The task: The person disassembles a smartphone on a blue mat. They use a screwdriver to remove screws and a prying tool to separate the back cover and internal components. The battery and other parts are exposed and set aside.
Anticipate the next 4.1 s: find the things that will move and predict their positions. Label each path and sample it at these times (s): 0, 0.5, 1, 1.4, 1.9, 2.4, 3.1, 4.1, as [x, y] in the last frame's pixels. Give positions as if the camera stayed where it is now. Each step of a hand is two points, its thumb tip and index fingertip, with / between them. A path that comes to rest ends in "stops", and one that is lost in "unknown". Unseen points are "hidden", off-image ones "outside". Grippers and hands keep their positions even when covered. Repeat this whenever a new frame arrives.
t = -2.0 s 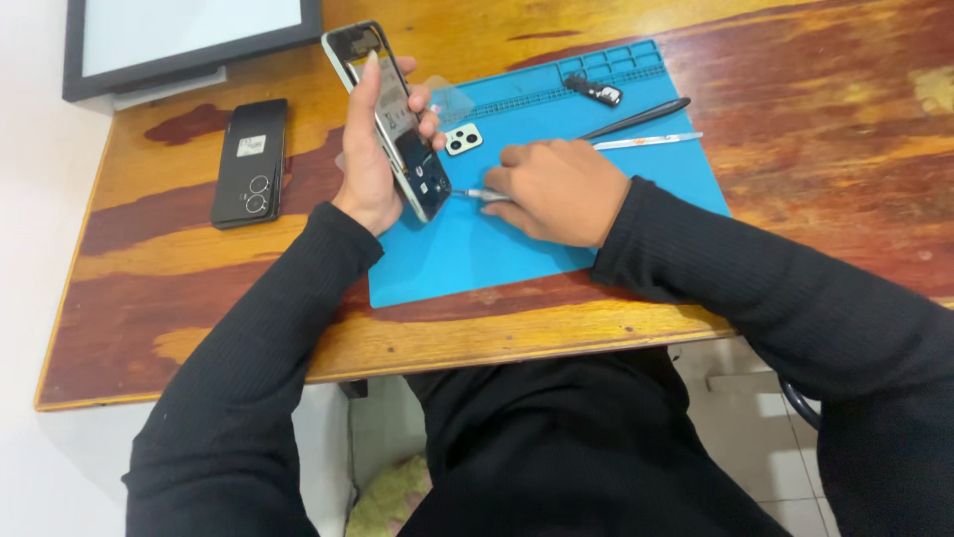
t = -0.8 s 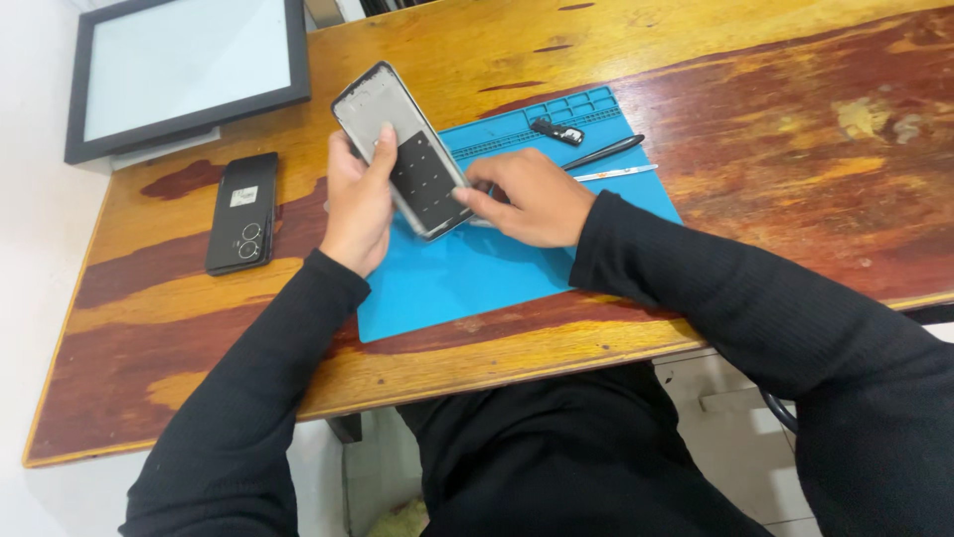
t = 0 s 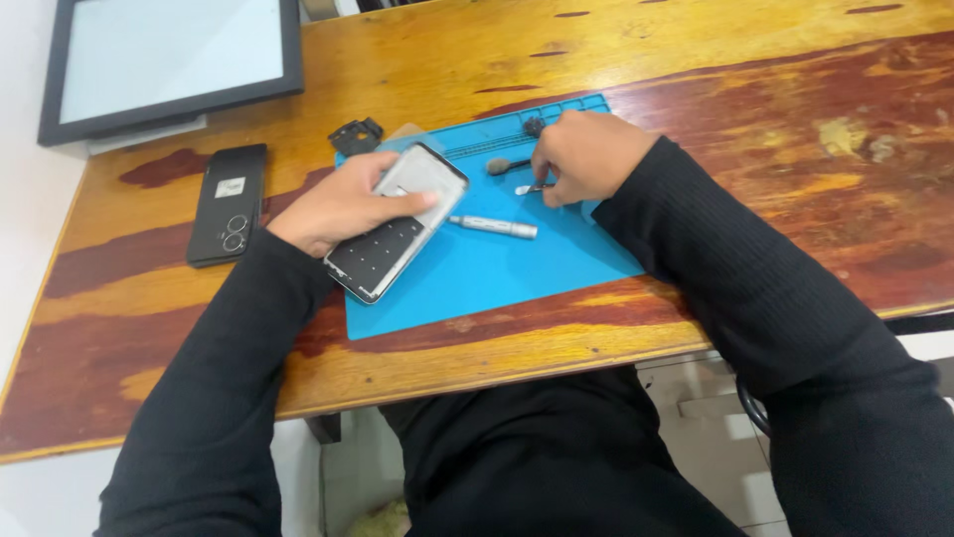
opened smartphone with pale frame: [396, 224] [405, 232] [361, 206] [344, 212] [342, 214] [344, 214] [349, 211] [352, 209]
silver precision screwdriver: [495, 227] [495, 227] [495, 227] [500, 238] [476, 298] [476, 298] [476, 298] [540, 178]
flat metal prying tool: [543, 188] [500, 213] [521, 158] [515, 215] [566, 106] [558, 89] [469, 226] [536, 185]
small black speaker module: [535, 127] [535, 127] [535, 127] [535, 127] [533, 129] [530, 109] [442, 216] [446, 206]
left hand: [428, 202]/[428, 182] [445, 205]/[442, 198] [399, 171]/[384, 167] [383, 178]/[366, 170] [382, 184]/[358, 173] [383, 182]/[351, 184] [387, 182]/[353, 172] [388, 180]/[358, 174]
right hand: [556, 203]/[548, 179] [495, 225]/[485, 212] [503, 193]/[511, 162] [524, 245]/[528, 222] [553, 131]/[558, 116] [542, 106]/[547, 104] [463, 228]/[430, 198] [544, 199]/[511, 159]

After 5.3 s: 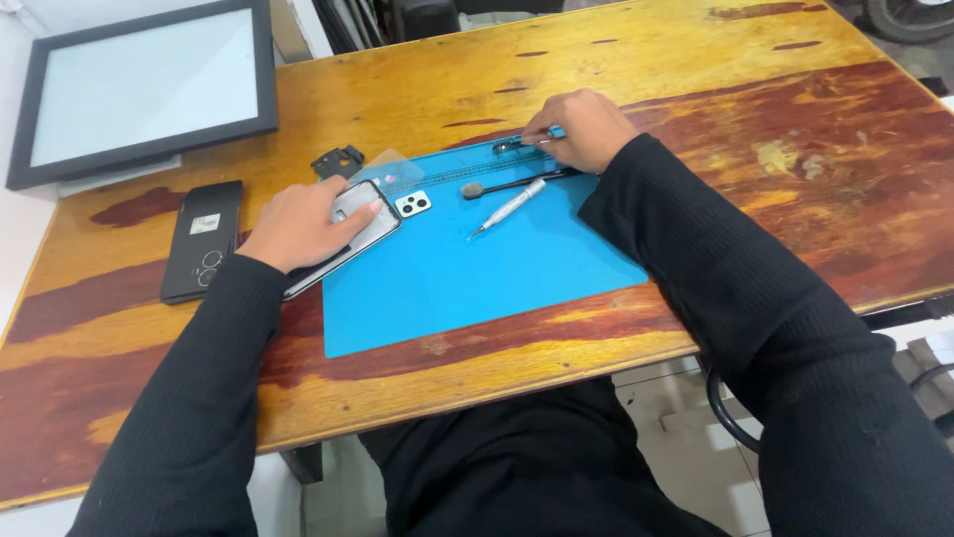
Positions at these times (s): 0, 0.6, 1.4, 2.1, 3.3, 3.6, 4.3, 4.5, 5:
opened smartphone with pale frame: [340, 239] [336, 214] [360, 236] [378, 246] [383, 215] [381, 213] [412, 211] [418, 183] [412, 180]
flat metal prying tool: [546, 136] [479, 221] [449, 190] [523, 150] [450, 190] [436, 215] [462, 248] [471, 236] [477, 227]
left hand: [375, 209]/[350, 197] [337, 149]/[344, 186] [373, 181]/[363, 200] [405, 206]/[380, 204] [357, 151]/[394, 163] [365, 149]/[394, 182] [320, 133]/[431, 165] [273, 153]/[406, 150] [407, 203]/[400, 169]
right hand: [533, 142]/[527, 135] [461, 227]/[451, 211] [455, 196]/[451, 187] [512, 159]/[512, 151] [458, 200]/[452, 187] [441, 225]/[420, 200] [451, 228]/[438, 203] [457, 206]/[453, 184] [443, 230]/[452, 171]

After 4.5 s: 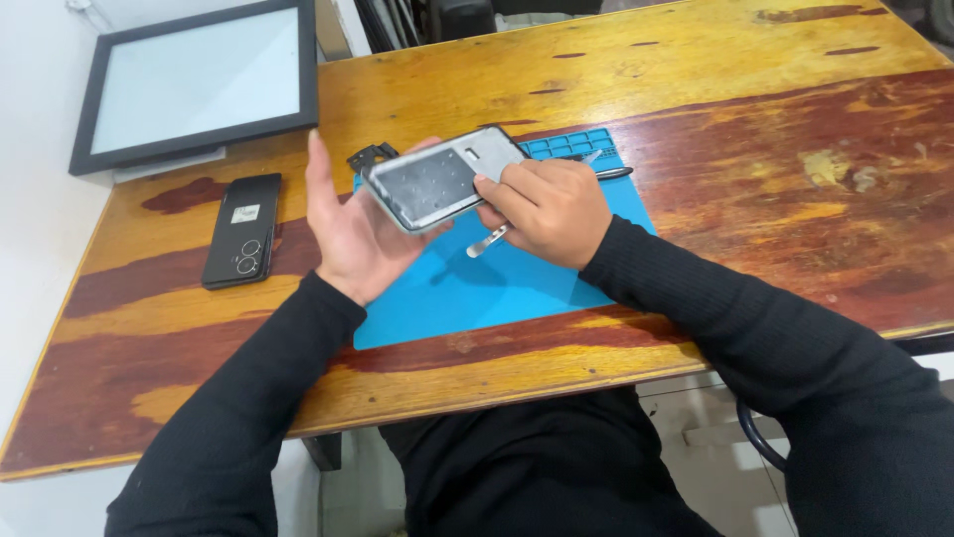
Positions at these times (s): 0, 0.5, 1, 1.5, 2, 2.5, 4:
opened smartphone with pale frame: [447, 179] [442, 175] [427, 185] [372, 218] [401, 210] [412, 212] [408, 205]
flat metal prying tool: [498, 234] [504, 225] [517, 169] [474, 223] [446, 212] [444, 201] [436, 215]
left hand: [306, 144]/[436, 145] [435, 199]/[430, 163] [390, 156]/[419, 135] [277, 157]/[375, 184] [341, 144]/[392, 185] [361, 148]/[416, 183] [354, 143]/[408, 182]
right hand: [485, 204]/[483, 181] [469, 227]/[482, 168] [470, 196]/[484, 216] [451, 237]/[459, 225] [451, 222]/[428, 222] [453, 213]/[435, 222] [446, 226]/[453, 252]

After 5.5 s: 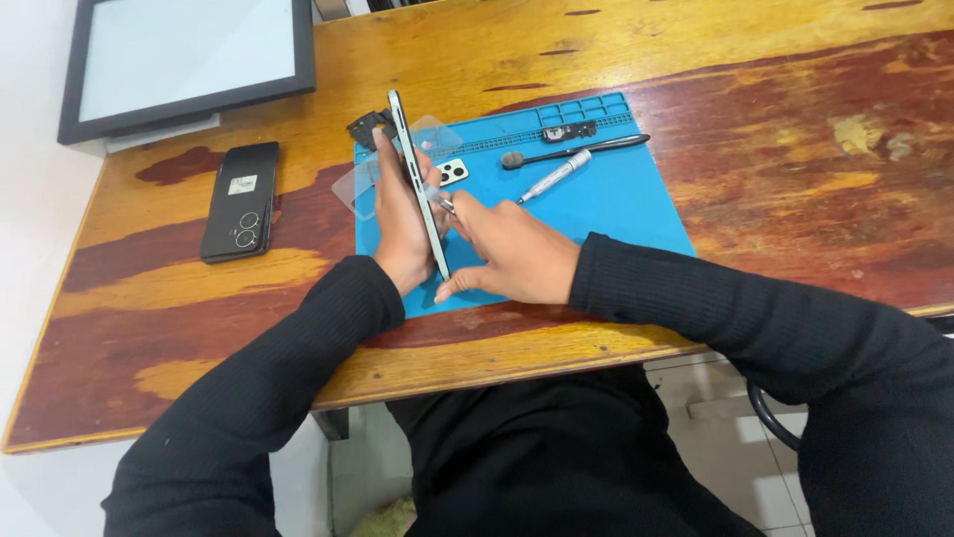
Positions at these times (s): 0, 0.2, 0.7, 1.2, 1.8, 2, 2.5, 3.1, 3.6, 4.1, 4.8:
opened smartphone with pale frame: [419, 185] [418, 186] [409, 185] [380, 174] [404, 164] [411, 169] [389, 164] [385, 171] [383, 166] [373, 150] [383, 155]
flat metal prying tool: [449, 206] [449, 211] [445, 223] [443, 248] [451, 230] [449, 234] [436, 241] [434, 254] [434, 245] [433, 236] [442, 230]
left hand: [374, 132]/[421, 166] [370, 130]/[418, 167] [361, 129]/[408, 173] [337, 130]/[392, 165] [347, 132]/[412, 169] [358, 130]/[420, 160] [339, 131]/[397, 163] [348, 139]/[403, 173] [349, 139]/[402, 172] [314, 122]/[380, 144] [320, 125]/[394, 159]
right hand: [439, 302]/[462, 231] [439, 300]/[459, 234] [437, 294]/[461, 250] [428, 279]/[461, 266] [428, 278]/[468, 257] [422, 285]/[462, 262] [420, 273]/[452, 265] [421, 281]/[434, 255] [419, 279]/[430, 242] [438, 244]/[455, 264] [456, 222]/[462, 269]

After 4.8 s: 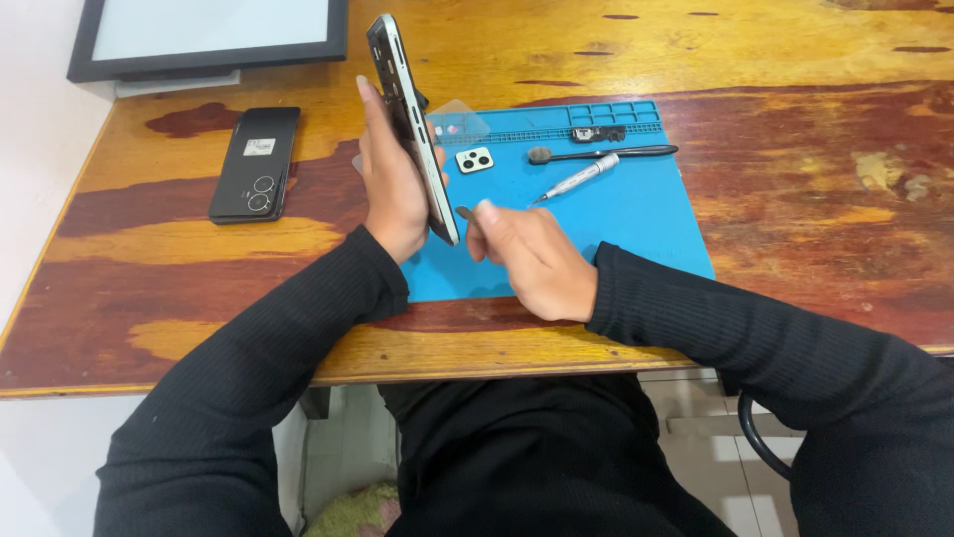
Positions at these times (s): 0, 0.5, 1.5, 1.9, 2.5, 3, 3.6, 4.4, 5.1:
opened smartphone with pale frame: [414, 130] [417, 128] [443, 145] [449, 144] [431, 141] [424, 143] [435, 138] [434, 120] [429, 120]
flat metal prying tool: [468, 213] [461, 205] [455, 229] [462, 225] [460, 234] [462, 231] [471, 241] [492, 221] [481, 208]
left hand: [356, 90]/[424, 135] [365, 89]/[427, 126] [408, 82]/[453, 139] [417, 86]/[456, 142] [396, 100]/[446, 144] [387, 107]/[440, 150] [407, 89]/[454, 127] [452, 97]/[455, 105] [410, 82]/[440, 134]
right hand: [485, 206]/[482, 256] [470, 217]/[482, 242] [448, 244]/[461, 262] [436, 279]/[490, 251] [443, 263]/[489, 240] [446, 254]/[491, 237] [447, 273]/[477, 280] [469, 242]/[487, 238] [458, 227]/[483, 214]

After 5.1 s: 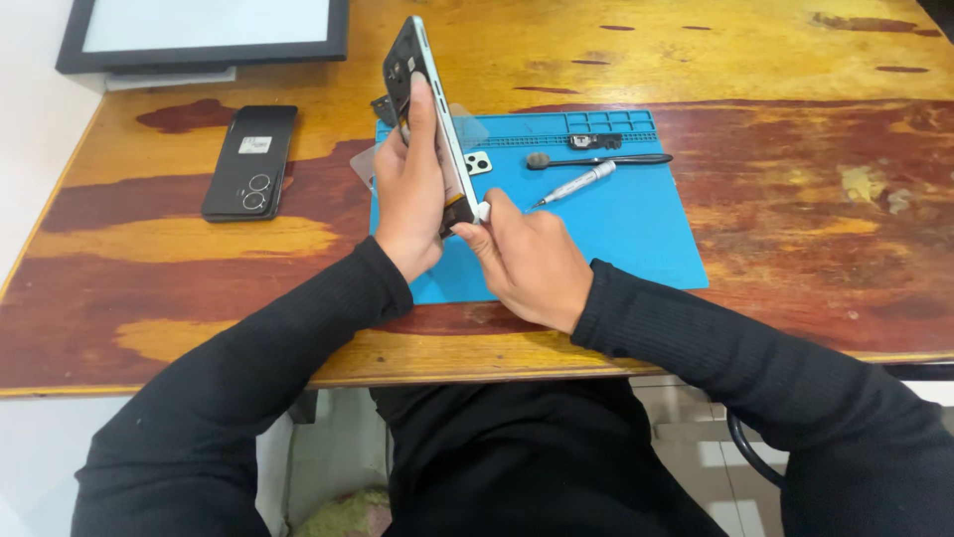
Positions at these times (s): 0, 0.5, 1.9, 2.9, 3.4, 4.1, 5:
opened smartphone with pale frame: [434, 124] [449, 129] [487, 213] [475, 214] [476, 208] [501, 81] [434, 125]
flat metal prying tool: [483, 212] hidden [568, 147] [548, 138] [552, 149] hidden [504, 167]
left hand: [417, 86]/[444, 138] [424, 95]/[462, 143] [499, 144]/[528, 149] [486, 127]/[497, 191] [491, 131]/[496, 189] [485, 138]/[507, 131] [443, 100]/[446, 94]
right hand: [459, 230]/[484, 217] [456, 231]/[483, 216] [539, 160]/[522, 146] [567, 137]/[546, 145] [529, 194]/[544, 133] [550, 129]/[557, 152] [512, 179]/[509, 192]

